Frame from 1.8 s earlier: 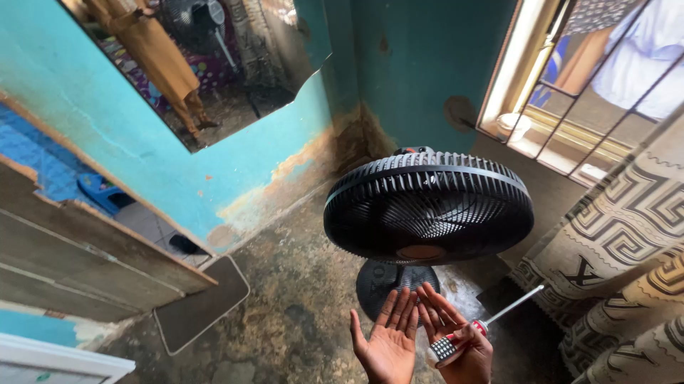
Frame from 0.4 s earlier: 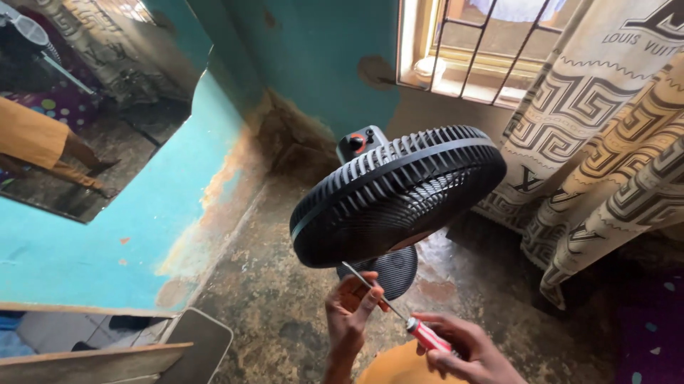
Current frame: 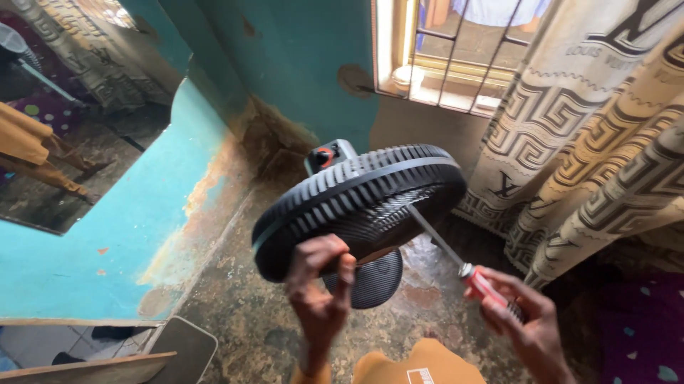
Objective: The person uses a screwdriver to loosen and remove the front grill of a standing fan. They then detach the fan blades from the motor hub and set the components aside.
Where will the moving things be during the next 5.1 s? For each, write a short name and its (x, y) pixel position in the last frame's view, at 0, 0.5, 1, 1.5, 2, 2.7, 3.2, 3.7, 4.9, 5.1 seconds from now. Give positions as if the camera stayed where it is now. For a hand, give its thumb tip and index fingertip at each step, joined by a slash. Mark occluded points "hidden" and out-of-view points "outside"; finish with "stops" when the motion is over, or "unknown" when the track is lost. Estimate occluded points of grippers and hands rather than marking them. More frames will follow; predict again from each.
red and white handled screwdriver: (469, 273) (494, 239) (474, 232) (467, 236) (470, 232) (468, 232) (469, 229) (471, 226) (372, 280) (364, 285)
left hand: (348, 256)/(342, 247) (356, 216)/(331, 178) (354, 219)/(329, 177) (353, 221)/(331, 177) (351, 220)/(330, 176) (356, 219)/(332, 178) (354, 220)/(331, 179) (356, 224)/(330, 178) (316, 248)/(279, 219) (315, 248)/(280, 219)
right hand: (486, 301)/(480, 270) (512, 263)/(506, 236) (497, 255)/(485, 233) (497, 263)/(475, 240) (479, 271)/(489, 247) (500, 260)/(482, 239) (496, 261)/(485, 248) (483, 259)/(488, 237) (391, 319)/(400, 285) (382, 327)/(394, 293)

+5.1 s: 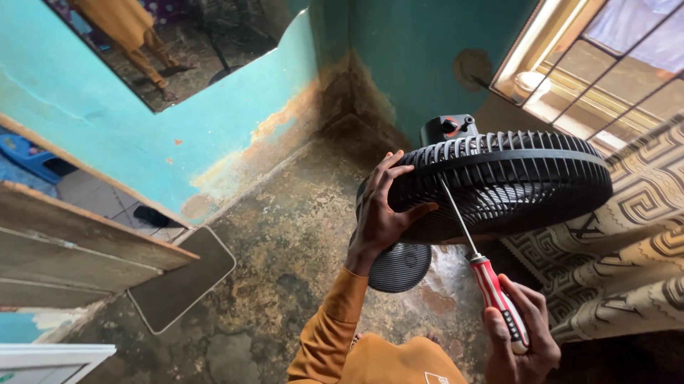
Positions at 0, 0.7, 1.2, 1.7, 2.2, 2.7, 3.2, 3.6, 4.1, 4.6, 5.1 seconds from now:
red and white handled screwdriver: (479, 261) (469, 271) (469, 269) (467, 265) (466, 268) (466, 264) (466, 264) (455, 261) (465, 254) (446, 250) (437, 251)
left hand: (435, 208)/(410, 168) (433, 215)/(408, 177) (437, 214)/(414, 177) (438, 215)/(414, 175) (437, 216)/(415, 176) (437, 215)/(414, 175) (436, 214)/(412, 174) (435, 211)/(411, 173) (425, 210)/(401, 185) (451, 264)/(450, 239) (436, 263)/(446, 240)
right hand: (490, 307)/(507, 281) (504, 320)/(480, 284) (497, 320)/(484, 287) (496, 314)/(483, 280) (499, 313)/(488, 280) (483, 307)/(480, 279) (481, 304)/(475, 275) (469, 312)/(464, 280) (482, 308)/(494, 283) (489, 308)/(483, 283) (457, 313)/(446, 300)

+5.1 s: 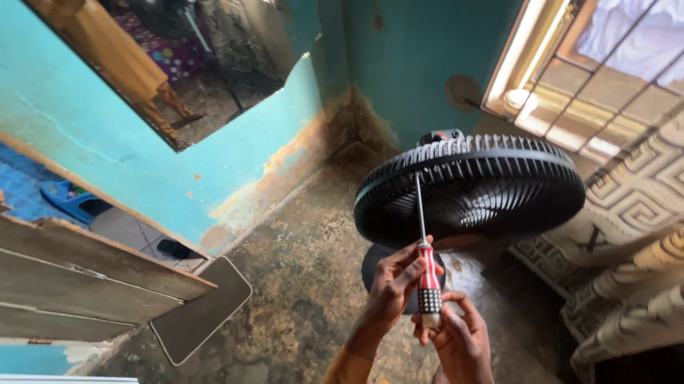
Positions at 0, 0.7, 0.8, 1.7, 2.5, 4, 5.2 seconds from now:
left hand: (421, 259)/(430, 238) (434, 258)/(440, 233) (435, 259)/(439, 233) (428, 267)/(416, 235) (431, 267)/(423, 232) (434, 264)/(424, 226) (434, 266)/(425, 226)
right hand: (449, 308)/(439, 298) (471, 303)/(458, 290) (471, 305)/(456, 291) (454, 307)/(446, 294) (460, 302)/(451, 291) (440, 296)/(457, 278) (466, 295)/(463, 282)

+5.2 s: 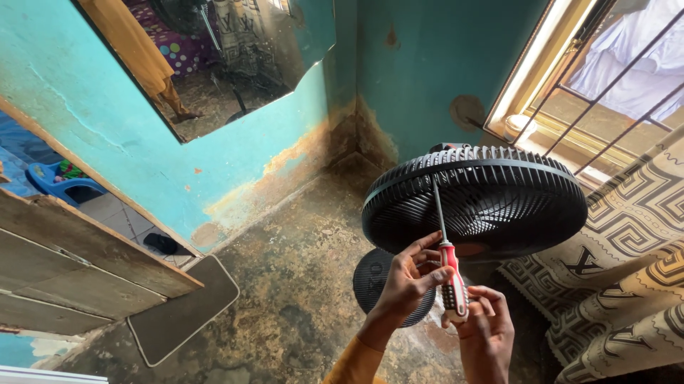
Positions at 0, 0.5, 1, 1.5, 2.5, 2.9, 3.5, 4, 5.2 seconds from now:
red and white handled screwdriver: (446, 249) (448, 248) (447, 249) (444, 249) (447, 250) (446, 250) (445, 250) (448, 247) (536, 339)
left hand: (450, 269)/(439, 232) (453, 272)/(440, 232) (455, 275)/(441, 235) (454, 277)/(440, 235) (453, 278)/(439, 235) (454, 278)/(440, 236) (454, 278)/(438, 237) (454, 277)/(443, 236) (551, 362)/(539, 330)
right hand: (474, 302)/(470, 290) (459, 307)/(469, 292) (450, 309)/(464, 292) (448, 311)/(463, 292) (453, 301)/(466, 288) (452, 301)/(463, 290) (444, 304)/(465, 287) (453, 298)/(464, 285) outside/(538, 373)

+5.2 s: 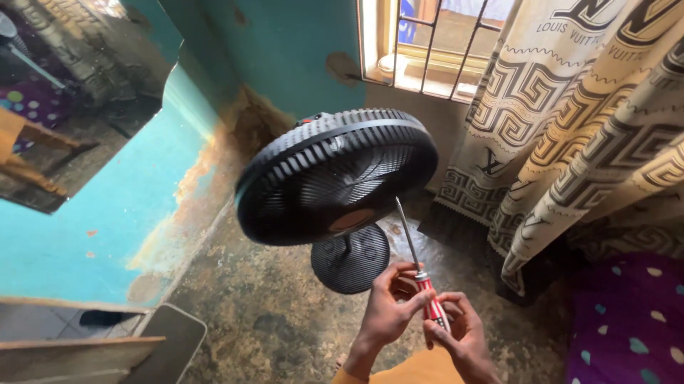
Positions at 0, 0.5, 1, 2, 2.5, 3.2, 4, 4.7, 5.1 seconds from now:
red and white handled screwdriver: (421, 275) (485, 216) (466, 207) (463, 197) (461, 194) (463, 177) (463, 175) stops
left hand: (431, 293)/(421, 267) (500, 230)/(483, 209) (481, 216)/(465, 199) (476, 205)/(458, 188) (472, 203)/(454, 186) (477, 189)/(454, 170) (484, 192)/(458, 173) stops
right hand: (427, 322)/(434, 301) (507, 253)/(506, 239) (492, 238)/(486, 226) (492, 228)/(484, 215) (494, 223)/(483, 212) (502, 209)/(483, 206) (490, 214)/(487, 208) (505, 211)/(495, 205) (493, 216)/(495, 204)

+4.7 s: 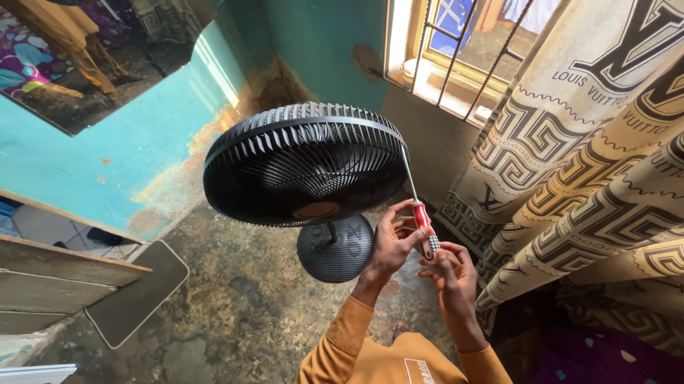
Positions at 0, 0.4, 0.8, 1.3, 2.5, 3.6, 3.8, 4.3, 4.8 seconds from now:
right hand: (442, 253)/(438, 244) (427, 255)/(437, 243) (429, 255)/(436, 247) (429, 253)/(435, 242) (429, 258)/(442, 242) (429, 261)/(444, 242) (435, 255)/(433, 246) stops

